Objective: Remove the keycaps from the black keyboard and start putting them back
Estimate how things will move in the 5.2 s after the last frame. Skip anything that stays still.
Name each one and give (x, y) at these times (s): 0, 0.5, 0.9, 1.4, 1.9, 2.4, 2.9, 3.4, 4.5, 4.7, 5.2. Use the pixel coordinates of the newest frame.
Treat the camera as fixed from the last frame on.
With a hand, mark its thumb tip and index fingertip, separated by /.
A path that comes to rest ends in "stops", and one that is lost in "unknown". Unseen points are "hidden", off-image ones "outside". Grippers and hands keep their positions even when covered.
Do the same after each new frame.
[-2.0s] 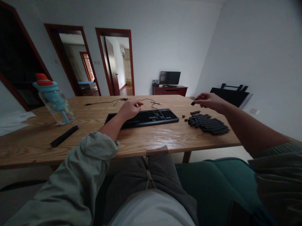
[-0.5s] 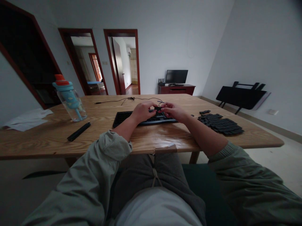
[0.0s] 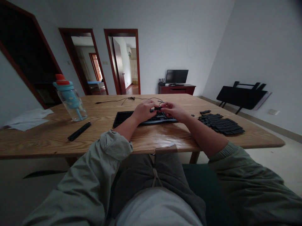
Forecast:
black keycap: (158, 109) (116, 109) (116, 117) (117, 118) (118, 119) (118, 120) (119, 120) (119, 120) (120, 121) hidden hidden
left hand: (155, 111)/(159, 108) (116, 111)/(116, 110) (117, 119)/(118, 118) (117, 120)/(119, 119) (117, 121)/(119, 120) (116, 122)/(119, 121) (118, 121)/(120, 120) (118, 121)/(121, 121) (117, 122)/(122, 122) (116, 124)/(122, 123) (117, 125)/(122, 123)
right hand: (160, 110)/(161, 108) (160, 113)/(161, 111) (161, 114)/(162, 112) (161, 114)/(162, 113) (162, 115)/(162, 113) (161, 115)/(161, 114) stops

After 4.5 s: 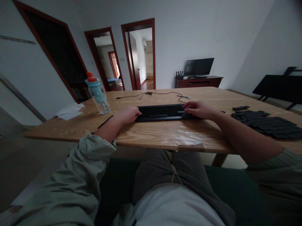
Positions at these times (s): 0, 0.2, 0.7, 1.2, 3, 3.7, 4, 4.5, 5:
black keycap: hidden hidden hidden hidden (195, 98) (171, 106) (170, 106) (169, 108) (208, 106)
left hand: (137, 116)/(141, 116) (136, 117)/(142, 116) (137, 118)/(141, 117) (138, 116)/(142, 113) (151, 111)/(154, 107) (168, 112)/(172, 102) (168, 111)/(173, 103) (170, 114)/(173, 105) (146, 102)/(145, 99)
right hand: (183, 111)/(183, 110) (183, 111)/(183, 110) (184, 111)/(183, 110) (185, 108)/(184, 108) (194, 99)/(197, 100) (173, 105)/(173, 107) (172, 105)/(173, 108) (170, 107)/(173, 107) (205, 108)/(206, 109)

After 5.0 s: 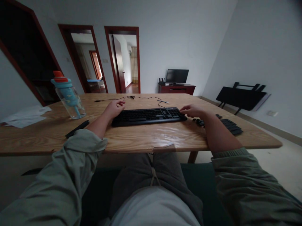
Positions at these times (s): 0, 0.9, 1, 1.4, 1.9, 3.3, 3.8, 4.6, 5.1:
left hand: (126, 107)/(125, 104) (125, 106)/(125, 104) (125, 106)/(125, 104) (124, 106)/(125, 104) (125, 106)/(125, 104) (124, 106)/(126, 104) (124, 107)/(126, 104) (124, 107)/(126, 104) (143, 127)/(143, 115)

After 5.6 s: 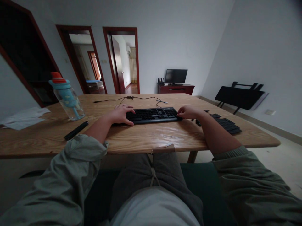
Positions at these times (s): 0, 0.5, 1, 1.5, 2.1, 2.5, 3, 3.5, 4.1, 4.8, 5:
black keyboard: (146, 116) (132, 115) (134, 116) (134, 116) (134, 116) (134, 116) (134, 116) (134, 116) (134, 116) (135, 116) (145, 116)
black keycap: (178, 115) (166, 117) (166, 116) (165, 116) hidden hidden hidden hidden hidden hidden hidden
left hand: (133, 125)/(134, 114) (154, 120)/(154, 118) (167, 121)/(168, 118) (166, 120)/(167, 116) (166, 119)/(166, 117) (166, 120)/(167, 119) (167, 120)/(166, 122) (167, 121)/(166, 121) (117, 104)/(117, 102) (110, 108)/(109, 112) (118, 108)/(116, 113)
right hand: (177, 117)/(178, 118) (165, 119)/(168, 119) (164, 117)/(166, 117) (166, 115)/(166, 113) (169, 111)/(168, 111) (170, 112)/(169, 112) (170, 113)/(169, 113) (171, 115)/(170, 115) (168, 120)/(165, 119) (170, 124)/(166, 113) (179, 122)/(176, 114)

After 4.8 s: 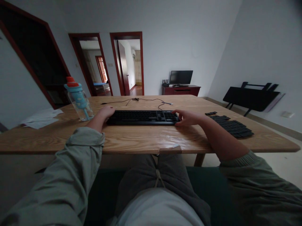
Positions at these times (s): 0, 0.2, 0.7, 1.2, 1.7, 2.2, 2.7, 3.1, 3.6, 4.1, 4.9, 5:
black keyboard: (141, 117) (150, 117) (158, 118) stops
black keycap: hidden hidden hidden hidden hidden hidden (223, 119) (209, 107) (158, 106) (159, 106) (165, 115) (165, 115)
left hand: (117, 110)/(116, 113) (125, 110)/(123, 114) (128, 112)/(128, 115) (128, 114)/(127, 115) (128, 115)/(127, 115) (128, 115)/(127, 115) (128, 115)/(127, 114) (132, 105)/(133, 103) (158, 105)/(158, 106) (157, 108)/(157, 106) (162, 116)/(164, 116) (162, 116)/(165, 116)
right hand: (176, 125)/(172, 114) (185, 123)/(182, 115) (210, 158)/(200, 150) (248, 125)/(242, 123) (240, 119)/(232, 119) (226, 120)/(224, 121) (223, 119)/(227, 118) (208, 111)/(210, 106) (159, 110)/(155, 105) (162, 109)/(160, 106) (167, 116)/(166, 116) (167, 116)/(167, 117)

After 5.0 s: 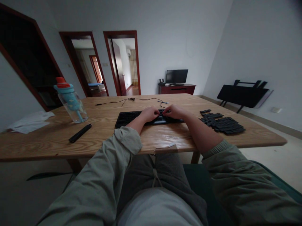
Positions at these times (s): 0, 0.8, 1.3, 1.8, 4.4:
right hand: (163, 116)/(162, 116) (166, 116)/(163, 116) (167, 116)/(163, 116) (165, 116)/(163, 117) (180, 98)/(181, 98)

